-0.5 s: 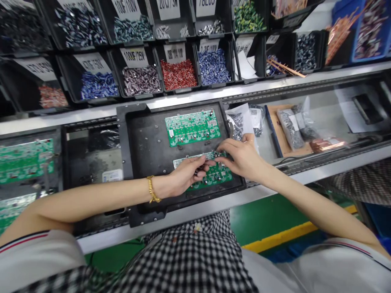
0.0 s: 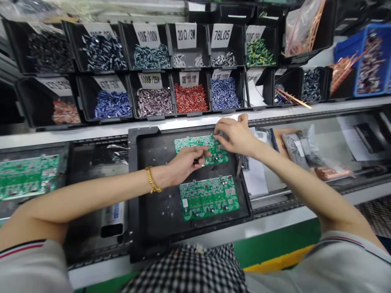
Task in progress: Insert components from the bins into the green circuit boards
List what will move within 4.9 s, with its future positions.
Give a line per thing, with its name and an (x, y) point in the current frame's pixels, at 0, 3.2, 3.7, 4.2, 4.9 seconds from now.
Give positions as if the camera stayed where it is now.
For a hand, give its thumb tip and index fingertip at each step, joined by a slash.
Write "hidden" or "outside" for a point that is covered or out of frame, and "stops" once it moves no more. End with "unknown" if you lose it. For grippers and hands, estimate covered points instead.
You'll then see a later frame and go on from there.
handful of small black components: hidden hidden hidden (209, 140) (204, 156)
right hand: (217, 137)/(217, 139) (230, 90)/(225, 95) (222, 86)/(219, 91) (214, 128)/(213, 128) (221, 133)/(218, 137)

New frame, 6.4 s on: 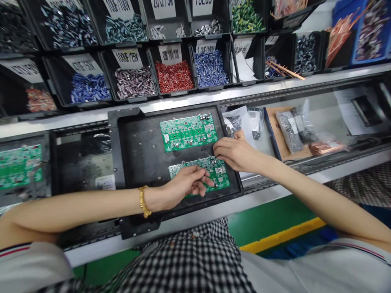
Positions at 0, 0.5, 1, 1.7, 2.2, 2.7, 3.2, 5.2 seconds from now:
black tray with two green circuit boards: (18, 186) (18, 186) (18, 186) (18, 186) (18, 186) (18, 186) (18, 186) (184, 162)
handful of small black components: (199, 181) (199, 170) (200, 179) (200, 167) hidden hidden hidden hidden
left hand: (209, 170)/(209, 176) (210, 158)/(211, 170) (209, 170)/(215, 173) (213, 154)/(213, 168) (95, 16)/(81, 24) outside (195, 115)/(198, 126) (58, 69)/(47, 56)
right hand: (220, 153)/(218, 158) (219, 154)/(218, 159) (223, 152)/(219, 157) (220, 153)/(219, 156) (215, 107)/(213, 111) (212, 107)/(210, 112) (209, 107)/(209, 113) (224, 147)/(213, 126)

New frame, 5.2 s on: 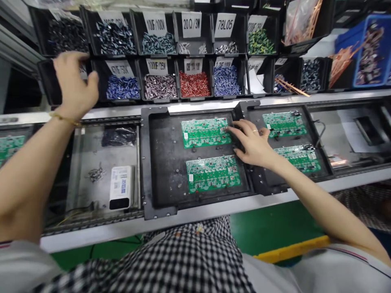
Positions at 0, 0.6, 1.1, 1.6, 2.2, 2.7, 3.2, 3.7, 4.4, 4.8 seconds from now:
handful of blue capacitors: hidden (114, 69) (98, 68) (142, 93) (192, 169) (184, 160) (187, 157) (188, 159) (193, 160) (192, 158)
left hand: (109, 70)/(100, 59) (120, 66)/(116, 68) (101, 52)/(112, 69) (150, 84)/(158, 75) (198, 154)/(197, 172) (193, 152)/(199, 153) (192, 149)/(196, 153) (193, 150)/(199, 153) (200, 146)/(204, 154) (198, 148)/(204, 154)
right hand: (235, 148)/(226, 129) (197, 191)/(201, 193) (204, 186)/(203, 190) (205, 186)/(203, 190) (199, 166)/(201, 166) (198, 136)/(197, 140) (198, 137)/(197, 140) (196, 138)/(197, 140) (207, 135)/(211, 139) (206, 138)/(211, 140)

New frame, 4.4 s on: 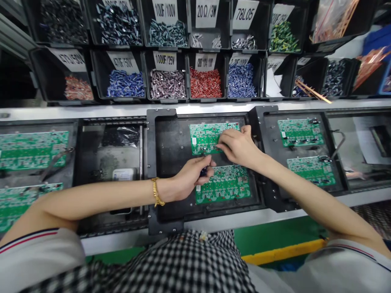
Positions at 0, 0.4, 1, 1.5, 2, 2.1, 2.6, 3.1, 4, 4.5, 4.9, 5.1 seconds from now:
handful of blue capacitors: (203, 172) (202, 169) (189, 173) (185, 170) (207, 176) (209, 177) (206, 175) (205, 195) (203, 254) (205, 241) (209, 237) (213, 235)
left hand: (212, 157)/(216, 166) (208, 158)/(215, 165) (194, 159)/(199, 165) (192, 153)/(198, 163) (218, 164)/(225, 166) (222, 162)/(226, 169) (214, 161)/(217, 168) (213, 178)/(214, 187) (216, 234)/(220, 247) (214, 224)/(217, 229) (219, 217)/(219, 225) (221, 215)/(222, 225)
right hand: (219, 143)/(221, 147) (216, 146)/(221, 147) (196, 142)/(197, 143) (193, 146)/(199, 146) (235, 145)/(232, 147) (237, 144)/(232, 146) (239, 143)/(232, 145) (236, 144)/(232, 147) (213, 196)/(212, 197) (212, 197)/(213, 197) (213, 205)/(216, 203) (223, 224)/(221, 222)

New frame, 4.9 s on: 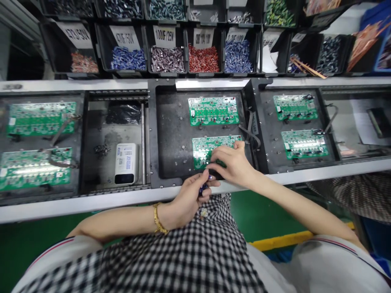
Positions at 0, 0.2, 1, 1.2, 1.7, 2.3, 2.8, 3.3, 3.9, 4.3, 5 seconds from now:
handful of blue capacitors: (205, 186) (208, 185) (205, 148) (209, 150) hidden hidden hidden hidden hidden hidden hidden
handful of purple-brown capacitors: hidden hidden hidden hidden (169, 53) (155, 29) (199, 85) (222, 150) stops
left hand: (214, 168)/(214, 179) (216, 168)/(217, 177) (214, 137)/(216, 146) (221, 140)/(219, 151) (177, 50)/(175, 47) (154, 12)/(153, 9) (207, 66)/(217, 69) (232, 135)/(230, 151) (238, 139)/(236, 147) (233, 132)/(231, 150) (236, 139)/(234, 147)
right hand: (209, 164)/(212, 164) (217, 175)/(216, 175) (220, 156)/(224, 158) (222, 146)/(222, 146) (239, 155)/(237, 159) (239, 155)/(238, 158) (237, 156)/(238, 160) (235, 146)/(234, 147) (240, 134)/(235, 138) (236, 136)/(238, 141) (244, 133)/(238, 138)

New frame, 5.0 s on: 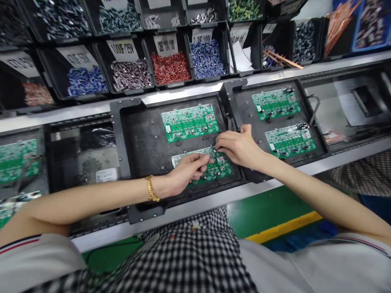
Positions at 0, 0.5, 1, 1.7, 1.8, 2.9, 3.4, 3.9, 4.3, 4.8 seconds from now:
handful of purple-brown capacitors: (200, 167) (198, 166) (199, 156) (184, 124) (185, 123) hidden hidden hidden hidden hidden
handful of small black components: hidden hidden hidden hidden hidden hidden (9, 23) outside (175, 101) (189, 120)
left hand: (213, 156)/(212, 164) (208, 149)/(209, 163) (204, 139)/(206, 154) (192, 115)/(199, 113) (191, 112)/(196, 115) unknown
right hand: (222, 144)/(218, 150) (224, 144)/(220, 150) (208, 147)/(209, 147) (204, 103)/(202, 107) (204, 104)/(202, 107) (200, 104)/(207, 106) (204, 54)/(205, 60) (205, 49)/(205, 61) (173, 83)/(176, 93) (208, 96)/(205, 101)

